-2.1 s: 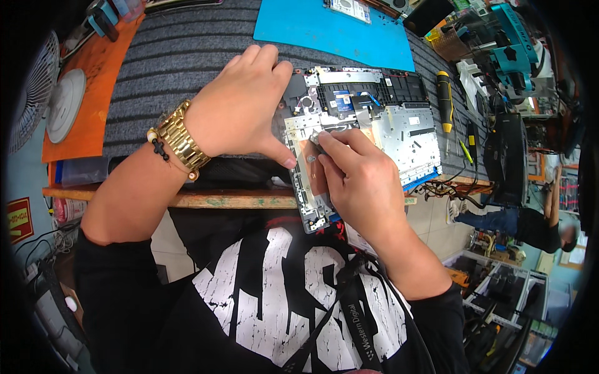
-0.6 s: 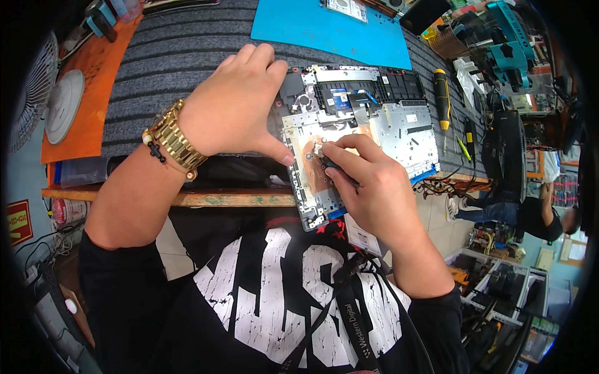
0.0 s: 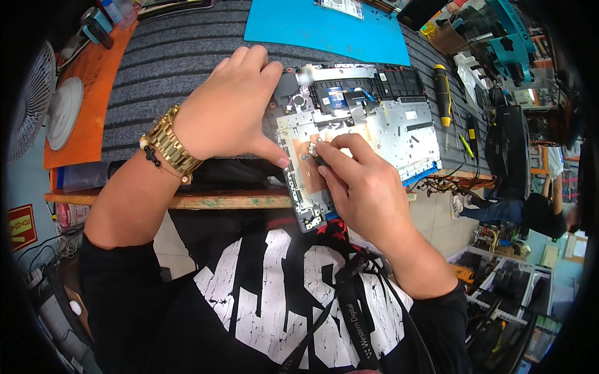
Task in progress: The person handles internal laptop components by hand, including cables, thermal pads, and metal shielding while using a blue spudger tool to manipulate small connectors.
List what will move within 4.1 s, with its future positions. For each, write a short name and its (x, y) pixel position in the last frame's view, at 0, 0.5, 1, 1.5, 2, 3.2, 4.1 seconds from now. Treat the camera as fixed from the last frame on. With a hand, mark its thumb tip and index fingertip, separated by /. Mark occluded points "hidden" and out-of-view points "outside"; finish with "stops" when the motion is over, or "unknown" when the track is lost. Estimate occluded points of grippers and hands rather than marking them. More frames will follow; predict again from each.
blue and black hand tool with metal tip: (333, 171) (345, 170) (362, 141) (367, 126) (349, 180) (344, 175) (354, 185)
right hand: (326, 171)/(321, 153) (331, 167)/(325, 152) (341, 158)/(325, 145) (349, 146)/(325, 134) (335, 181)/(325, 159) (326, 179)/(313, 163) (339, 183)/(326, 157)

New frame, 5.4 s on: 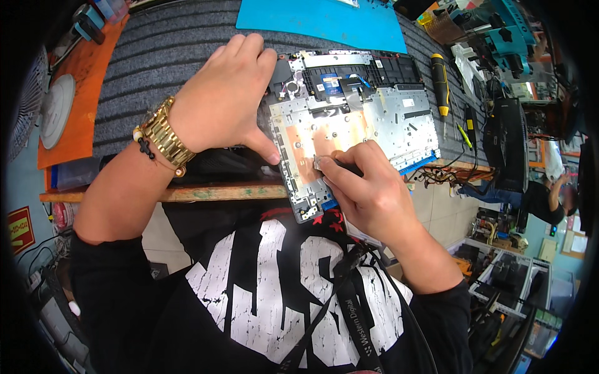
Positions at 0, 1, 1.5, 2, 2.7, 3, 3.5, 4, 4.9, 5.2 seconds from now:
blue and black hand tool with metal tip: (354, 172) (367, 154) (374, 130) (374, 164) (367, 158) (365, 159) (367, 160) (373, 159) (355, 158) (351, 159)
left hand: (266, 150)/(265, 64) (270, 157)/(269, 60) (263, 149)/(268, 55) (269, 146)/(267, 56) (270, 147)/(275, 53) (269, 147)/(275, 54) (273, 146)/(272, 54) (265, 139)/(269, 47) (266, 143)/(267, 44) unknown
right hand: (334, 178)/(322, 165) (345, 168)/(333, 159) (350, 158)/(335, 146) (353, 160)/(350, 145) (345, 161)/(342, 146) (341, 158)/(336, 143) (337, 153)/(338, 147) (350, 165)/(354, 140) (348, 163)/(340, 136) (345, 164)/(338, 140)

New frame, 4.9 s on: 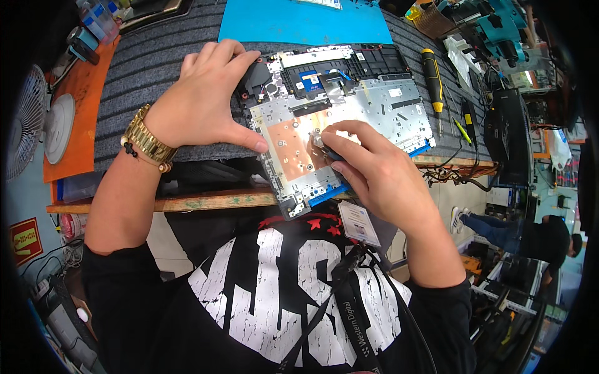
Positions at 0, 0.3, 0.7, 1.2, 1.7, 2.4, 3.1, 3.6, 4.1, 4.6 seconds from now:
blue and black hand tool with metal tip: (343, 160) (339, 162) (344, 155) (342, 155) (341, 155) (340, 158) (340, 157) (339, 154) (352, 138) (364, 138)
right hand: (336, 165)/(326, 139) (334, 167)/(324, 143) (335, 161)/(323, 139) (335, 160)/(322, 139) (340, 164)/(329, 143) (334, 160)/(323, 140) (338, 165)/(321, 139) (330, 162)/(317, 138) (338, 151)/(318, 134) (335, 156)/(325, 146)

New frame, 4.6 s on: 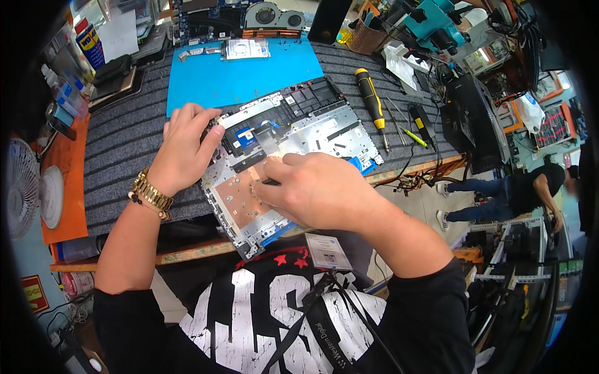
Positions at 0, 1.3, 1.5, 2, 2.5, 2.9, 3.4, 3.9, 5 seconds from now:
laptop top case with metal keyboard backplate: (279, 158) (286, 147) (286, 147) (286, 147) (286, 147) (286, 147) (277, 161) stops
blue and black hand tool with metal tip: (304, 178) (349, 199) (354, 185) (445, 125) (429, 125) (419, 124) (299, 195) (305, 211) (286, 197)
left hand: (218, 130)/(217, 115) (350, 170)/(351, 156) (345, 148)/(352, 146) (362, 128)/(362, 154) (281, 135)/(291, 150) (224, 102)/(213, 100) (227, 116)/(221, 111) stops
right hand: (281, 200)/(272, 192) (313, 226)/(349, 192) (326, 213)/(357, 187) (480, 105)/(452, 115) (425, 100)/(421, 118) (437, 100)/(415, 103) (296, 199)/(280, 183) (306, 214)/(285, 200) (285, 198)/(269, 186)

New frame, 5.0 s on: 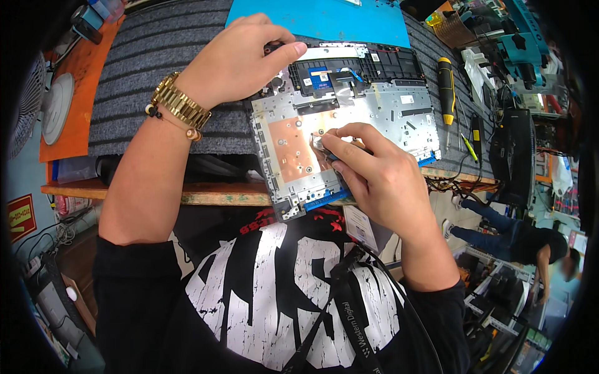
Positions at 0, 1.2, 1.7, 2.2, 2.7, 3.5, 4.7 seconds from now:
blue and black hand tool with metal tip: (344, 163) (343, 149) (344, 148) (359, 125) (368, 132) (379, 159) (366, 155)
left hand: (302, 52)/(289, 46) (291, 55)/(288, 41) (292, 57)/(288, 44) (290, 53)/(287, 43) (291, 49)/(287, 43) (294, 106)/(314, 47) (304, 68)/(296, 42)
right hand: (341, 163)/(329, 144) (340, 150)/(331, 130) (336, 148)/(329, 130) (350, 131)/(329, 117) (362, 136)/(344, 121) (373, 160)/(362, 137) (355, 155)/(349, 135)

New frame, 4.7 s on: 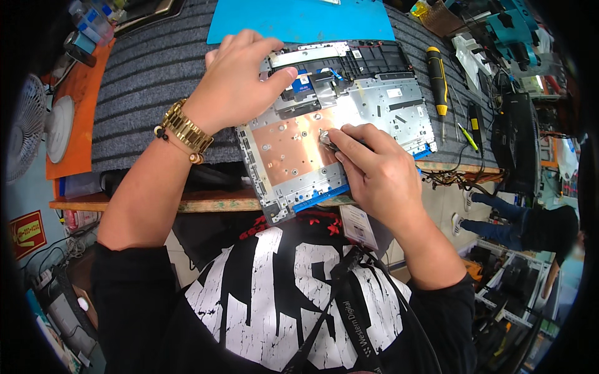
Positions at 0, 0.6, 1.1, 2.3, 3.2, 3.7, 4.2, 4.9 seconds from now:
blue and black hand tool with metal tip: (354, 153) (375, 125) (369, 158) (348, 186) (350, 180) (343, 183) (338, 196) (331, 195)
left hand: (286, 73)/(278, 48) (288, 71)/(277, 48) (284, 64)/(278, 48) (283, 69)/(277, 46) (284, 62)/(276, 45) stops
right hand: (343, 154)/(334, 135) (356, 137)/(335, 126) (365, 159)/(341, 138) (350, 188)/(330, 166) (346, 190)/(327, 165) (344, 181)/(328, 161) (338, 194)/(320, 175) (319, 202)/(303, 181)

